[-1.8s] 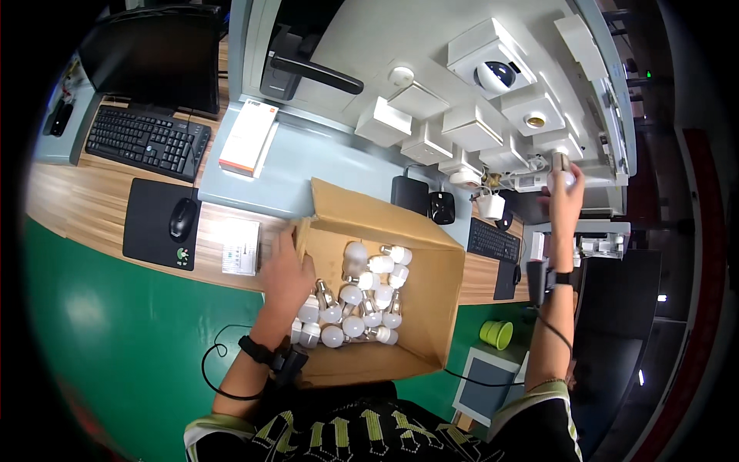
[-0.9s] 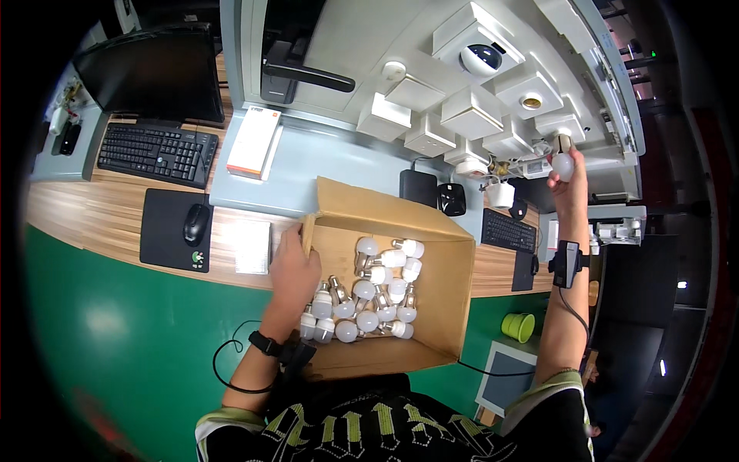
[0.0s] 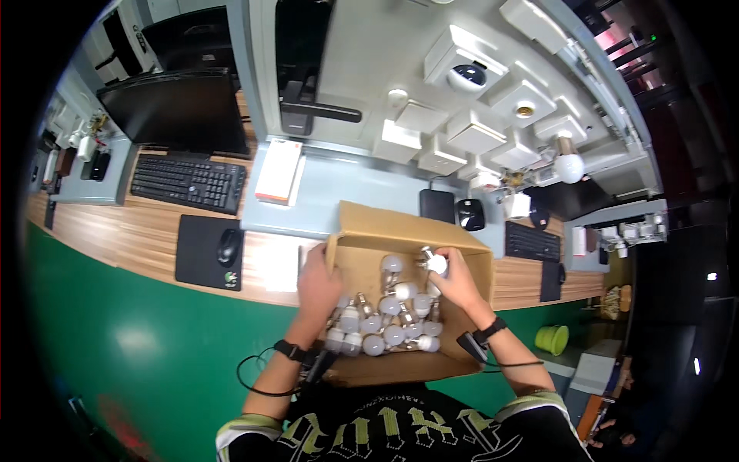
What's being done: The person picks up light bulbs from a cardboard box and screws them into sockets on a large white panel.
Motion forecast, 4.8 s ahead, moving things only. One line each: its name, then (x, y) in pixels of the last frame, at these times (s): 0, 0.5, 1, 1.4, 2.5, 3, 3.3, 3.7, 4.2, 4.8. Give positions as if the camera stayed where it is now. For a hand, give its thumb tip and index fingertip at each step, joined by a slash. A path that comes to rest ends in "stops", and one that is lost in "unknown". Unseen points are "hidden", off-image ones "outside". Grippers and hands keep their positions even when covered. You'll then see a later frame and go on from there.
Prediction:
cardboard box of bulbs: (406, 298) (407, 301) (407, 299) (407, 299) (407, 300) (406, 300) (405, 302) (406, 304) (399, 307) (517, 350)
white cylindrical bulb: (434, 262) (527, 128) (523, 128) (524, 129) (527, 130) (521, 127) (522, 126) (529, 128) (536, 125) (536, 125)
right hand: (434, 272)/(441, 252) (522, 128)/(540, 130) (533, 115)/(522, 125) (538, 120)/(514, 121) (545, 127)/(509, 122) (536, 119)/(514, 125) (524, 118)/(509, 131) (536, 135)/(498, 135) (465, 323)/(468, 321) (528, 380)/(524, 383)

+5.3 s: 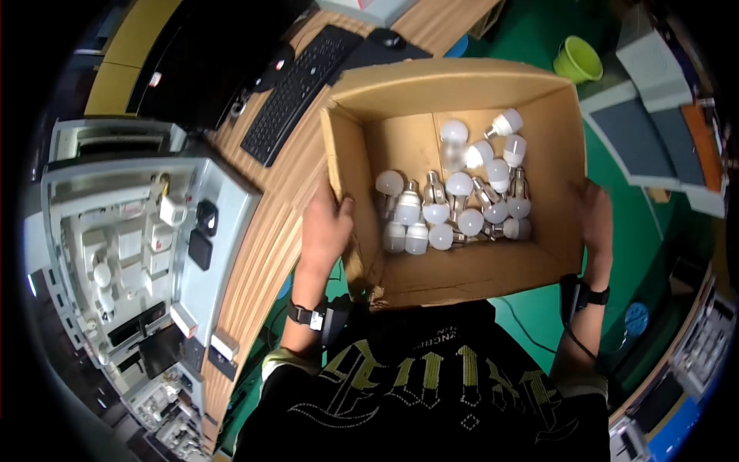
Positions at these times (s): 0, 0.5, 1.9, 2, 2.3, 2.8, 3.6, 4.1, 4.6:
cardboard box of bulbs: (455, 185) (499, 18) outside outside outside outside outside stops
round bulb with silver neck: (454, 137) (454, 137) (482, 3) outside hidden hidden hidden hidden hidden
left hand: (347, 196)/(330, 165) (433, 40)/(406, 25) (465, 22)/(448, 29) (464, 20)/(446, 28) (458, 15)/(440, 22) (458, 15)/(442, 21) (456, 17)/(440, 24) (454, 24)/(436, 30) (453, 23)/(436, 30)
right hand: (574, 179)/(582, 183) (564, 8)/(568, 10) outside outside unknown

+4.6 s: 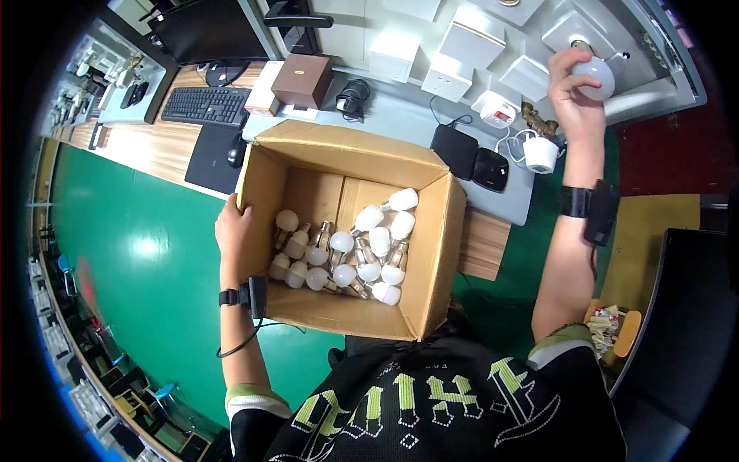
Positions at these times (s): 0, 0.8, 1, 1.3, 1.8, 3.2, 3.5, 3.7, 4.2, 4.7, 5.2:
cardboard box of bulbs: (352, 231) (348, 231) (348, 231) (347, 233) (346, 232) (345, 233) (343, 235) (342, 226) (319, 215) (315, 212) (324, 213)
round bulb with silver neck: (591, 75) (587, 73) (583, 69) (585, 74) (583, 72) (584, 70) (577, 67) (585, 64) (603, 81) (607, 69) (589, 61)
left hand: (248, 207)/(236, 195) (248, 207)/(235, 197) (248, 206)/(236, 196) (248, 207)/(237, 197) (249, 208)/(236, 198) (248, 212)/(235, 199) (250, 216)/(240, 197) (257, 213)/(251, 194) (261, 211)/(258, 188) stops
right hand: (596, 66)/(576, 46) (595, 62)/(570, 39) (601, 62)/(570, 50) (597, 64)/(570, 55) (597, 65)/(573, 58) (600, 61)/(579, 55) (604, 61)/(583, 67) (574, 61)/(614, 53) (602, 69)/(626, 69) (604, 69)/(628, 76) (587, 74)/(624, 73)

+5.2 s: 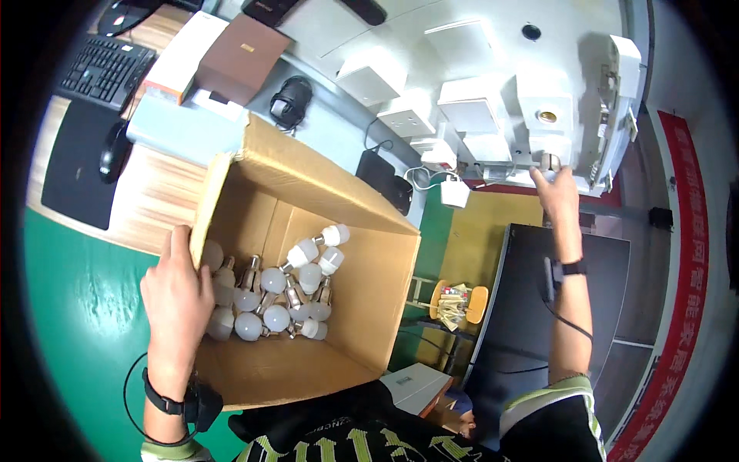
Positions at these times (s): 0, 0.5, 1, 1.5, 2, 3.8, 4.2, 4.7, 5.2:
cardboard box of bulbs: (298, 271) (307, 275) (285, 276) (298, 270) (312, 275) (300, 277) (309, 285) (381, 274) (402, 257)
white cylindrical bulb: (301, 253) (301, 253) (301, 253) (297, 254) (544, 132) (537, 128) (537, 128) (531, 119) (535, 105)
left hand: (197, 268)/(185, 234) (199, 260)/(183, 229) (182, 251)/(169, 224) (187, 254)/(173, 228) (196, 257)/(181, 233) (192, 252)/(179, 230) (200, 251)/(178, 209) (559, 100)/(541, 131) (561, 121)/(536, 124)
right hand: (537, 168)/(558, 171) (536, 163)/(544, 169) (446, 213)/(451, 198) (294, 268)/(295, 244) (538, 129)/(542, 140) (552, 131)/(523, 124) (556, 135)/(535, 124) (405, 264)/(397, 268) (410, 291)/(407, 292)

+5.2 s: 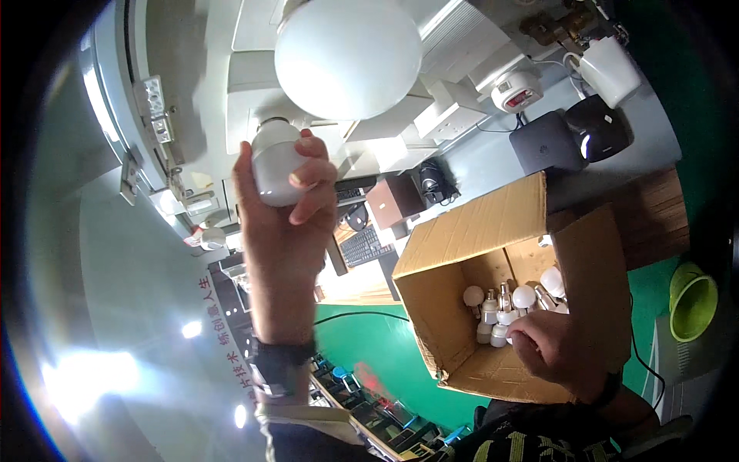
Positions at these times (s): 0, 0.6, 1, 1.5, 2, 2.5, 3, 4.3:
cardboard box of bulbs: (508, 295) (498, 294) (498, 288) (497, 287) (494, 291) (495, 287) (492, 297) (499, 300)
white cylindrical bulb: (279, 164) (280, 170) (288, 172) (281, 166) (277, 180) (278, 170) (271, 179) (278, 171)
left hand: (245, 149)/(293, 135) (228, 151)/(281, 120) (254, 118)/(297, 126) (254, 136)/(288, 127) (241, 160)/(251, 145) (236, 163)/(257, 133) (251, 132)/(293, 120) (260, 127)/(291, 119)

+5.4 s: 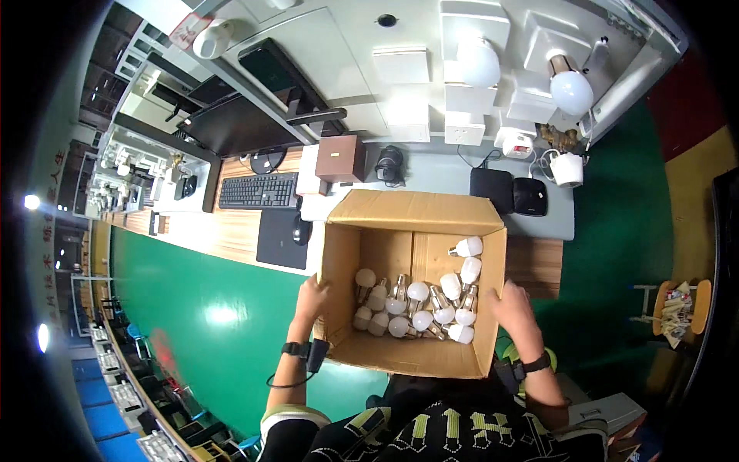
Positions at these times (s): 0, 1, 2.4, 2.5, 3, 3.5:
cardboard box of bulbs: (411, 285) (533, 317) (655, 250) (660, 258) (665, 263) (664, 275)
left hand: (332, 282)/(326, 277) (482, 399)/(452, 399) (670, 288)/(668, 301) (675, 293)/(673, 306) (684, 285)/(681, 297) (688, 287)/(687, 299)
right hand: (489, 291)/(503, 289) (571, 225)/(567, 220) (627, 211)/(617, 215) (633, 214)/(622, 218) (635, 239)/(626, 245) (624, 260)/(615, 266)

